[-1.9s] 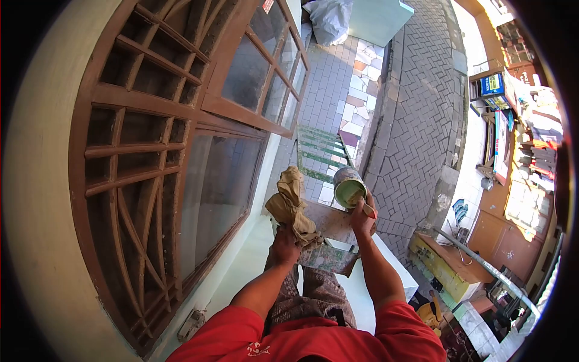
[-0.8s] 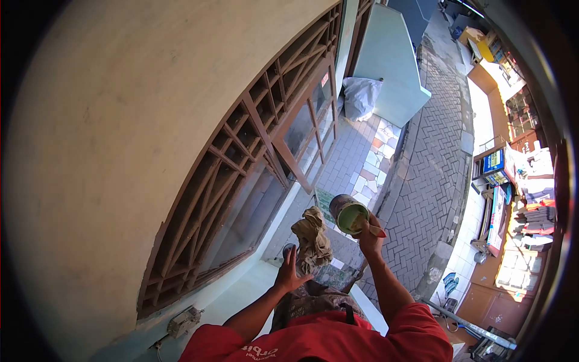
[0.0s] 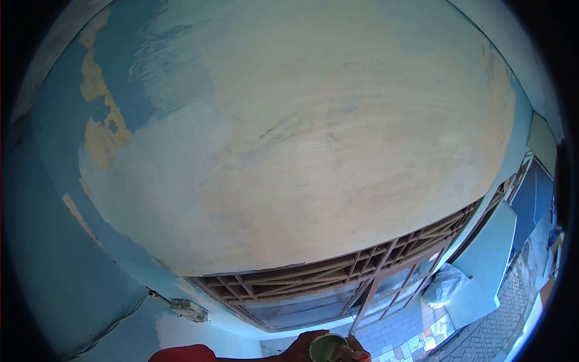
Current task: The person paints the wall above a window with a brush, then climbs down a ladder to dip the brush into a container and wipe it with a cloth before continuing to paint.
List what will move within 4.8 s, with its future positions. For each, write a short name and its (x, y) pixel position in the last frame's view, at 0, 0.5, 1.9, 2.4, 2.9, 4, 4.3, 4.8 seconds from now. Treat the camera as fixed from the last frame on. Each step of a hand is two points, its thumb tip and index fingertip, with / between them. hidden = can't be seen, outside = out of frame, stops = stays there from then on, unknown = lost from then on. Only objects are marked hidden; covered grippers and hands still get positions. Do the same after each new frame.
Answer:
small can of green paint: (327, 349) (313, 335) (291, 321) (284, 318) (277, 308) (267, 318) (262, 320) (263, 321)
paintbrush with red-tipped handle: (351, 354) (336, 338) (320, 323) (312, 309) (318, 286) (103, 80) (89, 40) (93, 133)
left hand: (330, 353)/(329, 342) (323, 346)/(325, 331) (302, 345)/(290, 303) (295, 342)/(279, 295) (290, 337)/(270, 285) (280, 344)/(258, 299) (275, 345)/(251, 303) (277, 347)/(252, 302)
right hand: (339, 353)/(339, 349) (324, 343)/(331, 337) (322, 334)/(327, 323) (337, 303)/(332, 309) (352, 283)/(339, 277) (88, 65)/(133, 65) (87, 57)/(90, 38) (102, 154)/(93, 148)

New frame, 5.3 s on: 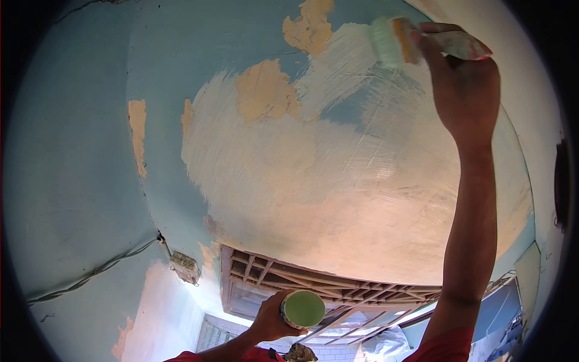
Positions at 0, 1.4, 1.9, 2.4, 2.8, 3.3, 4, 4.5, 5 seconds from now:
small can of green paint: (303, 309) (287, 296) (281, 296) (293, 299) (290, 297) (297, 301) (298, 299) (285, 296) (301, 296)
paintbrush with red-tipped handle: (422, 43) (314, 163) (448, 110) (403, 143) (422, 122) (392, 136) (347, 125) (491, 113) (445, 51)
left hand: (308, 331)/(298, 292) (295, 320)/(280, 280) (290, 320)/(275, 280) (300, 323)/(290, 281) (295, 320)/(283, 280) (301, 325)/(292, 285) (303, 323)/(292, 281) (291, 320)/(279, 279) (309, 321)/(298, 281)
right hand: (418, 38)/(422, 30) (311, 180)/(313, 165) (444, 112)/(446, 104) (399, 149)/(402, 146) (418, 130)/(421, 121) (393, 136)/(394, 126) (339, 138)/(345, 125) (494, 109)/(496, 108) (451, 44)/(455, 51)

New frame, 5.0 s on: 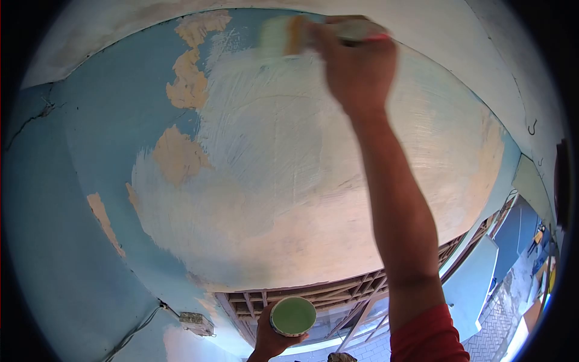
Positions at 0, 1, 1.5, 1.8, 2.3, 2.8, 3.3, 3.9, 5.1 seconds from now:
small can of green paint: (293, 316) (298, 325) (280, 324) (300, 321) (281, 323) (302, 322) (277, 329) (298, 334) (278, 329)
paintbrush with red-tipped handle: (310, 34) (288, 30) (429, 75) (185, 70) (425, 104) (172, 137) (411, 142) (189, 180) (365, 194)
left hand: (310, 335)/(285, 303) (315, 345)/(289, 311) (299, 344)/(273, 310) (315, 342)/(292, 306) (298, 342)/(273, 311) (322, 334)/(297, 304) (293, 348)/(266, 315) (318, 344)/(294, 311) (297, 349)/(268, 315)
right hand: (311, 25)/(324, 27) (301, 13)/(307, 27) (428, 68)/(435, 71) (209, 73)/(212, 62) (434, 99)/(435, 101) (171, 149)/(172, 136) (417, 140)/(421, 142) (198, 191)/(198, 184) (367, 205)/(371, 198)

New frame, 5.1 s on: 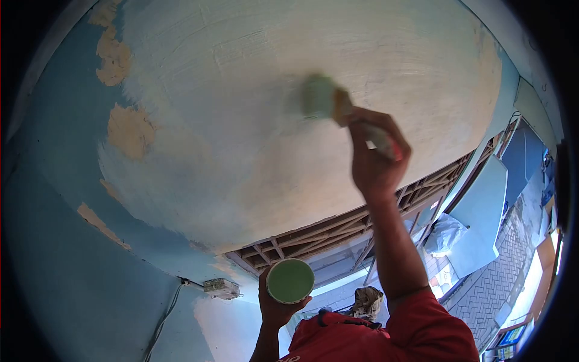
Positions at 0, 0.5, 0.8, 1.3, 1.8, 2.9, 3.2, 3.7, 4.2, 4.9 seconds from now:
small can of green paint: (289, 281) (296, 281) (302, 281) (303, 289) (293, 288) (308, 279) (287, 284) (311, 274) (295, 278) (306, 278)
paintbrush with red-tipped handle: (346, 110) (302, 135) (394, 109) (243, 170) (398, 134) (380, 16) (410, 18) outside outside outside
left hand: (313, 298)/(276, 267) (319, 299)/(281, 267) (323, 300)/(288, 265) (325, 303)/(292, 272) (316, 305)/(279, 273) (324, 299)/(296, 262) (309, 302)/(278, 271) (330, 293)/(300, 257) (315, 297)/(284, 264) (325, 299)/(297, 262)
right hand: (353, 122)/(355, 113) (299, 148)/(297, 137) (399, 116)/(401, 109) (245, 194)/(237, 185) (402, 147)/(405, 140) (391, 17)/(394, 13) (405, 11)/(410, 10) (188, 5)/(198, 4) outside outside

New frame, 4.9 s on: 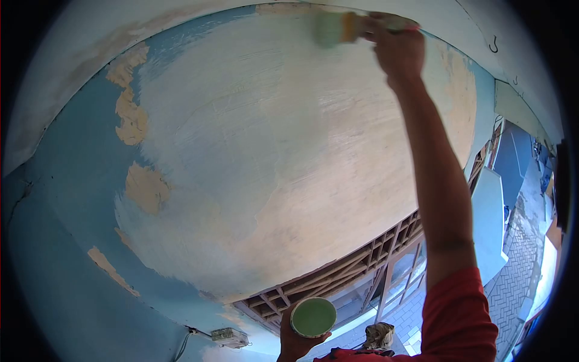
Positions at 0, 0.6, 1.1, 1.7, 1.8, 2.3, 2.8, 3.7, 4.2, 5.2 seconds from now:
small can of green paint: (313, 318) (327, 311) (309, 321) (323, 311) (322, 313) (303, 319) (309, 315) (322, 312) (298, 330) (294, 326)
paintbrush with red-tipped handle: (360, 26) (172, 70) (340, 37) (165, 65) (225, 39) (385, 32) (231, 74) (154, 138) (421, 82) (412, 122)
left hand: (333, 334)/(303, 304) (344, 328)/(315, 296) (330, 338)/(302, 306) (343, 329)/(310, 296) (344, 331)/(311, 297) (325, 336)/(294, 305) (331, 333)/(299, 302) (342, 327)/(311, 296) (318, 344)/(285, 316) (315, 340)/(281, 313)
right hand: (367, 20)/(369, 20) (167, 90)/(169, 83) (348, 30)/(351, 27) (166, 77)/(167, 76) (220, 28)/(226, 41) (386, 26)/(390, 25) (231, 69)/(232, 65) (154, 148)/(143, 137) (421, 78)/(423, 76) (416, 124)/(415, 120)

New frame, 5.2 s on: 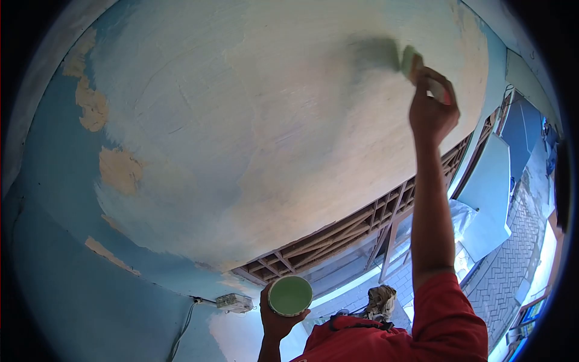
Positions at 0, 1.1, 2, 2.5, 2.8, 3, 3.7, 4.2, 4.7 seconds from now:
small can of green paint: (289, 296) (296, 291) (279, 304) (309, 290) (289, 302) (296, 296) (285, 304) (293, 303) (304, 302)
paintbrush with red-tipped handle: (420, 71) (348, 38) (417, 84) (331, 127) (423, 119) (323, 156) (405, 164) (378, 175) (265, 242)
left hand: (311, 312)/(276, 283) (318, 306)/(281, 278) (301, 318)/(265, 293) (330, 308)/(295, 274) (312, 316)/(276, 288) (318, 310)/(282, 283) (308, 317)/(270, 293) (313, 317)/(278, 292) (323, 312)/(292, 287)
right hand: (424, 74)/(423, 70) (349, 43)/(348, 34) (420, 90)/(421, 86) (341, 133)/(339, 126) (422, 122)/(423, 119) (321, 172)/(321, 170) (411, 168)/(412, 166) (373, 183)/(380, 186) (271, 255)/(274, 248)

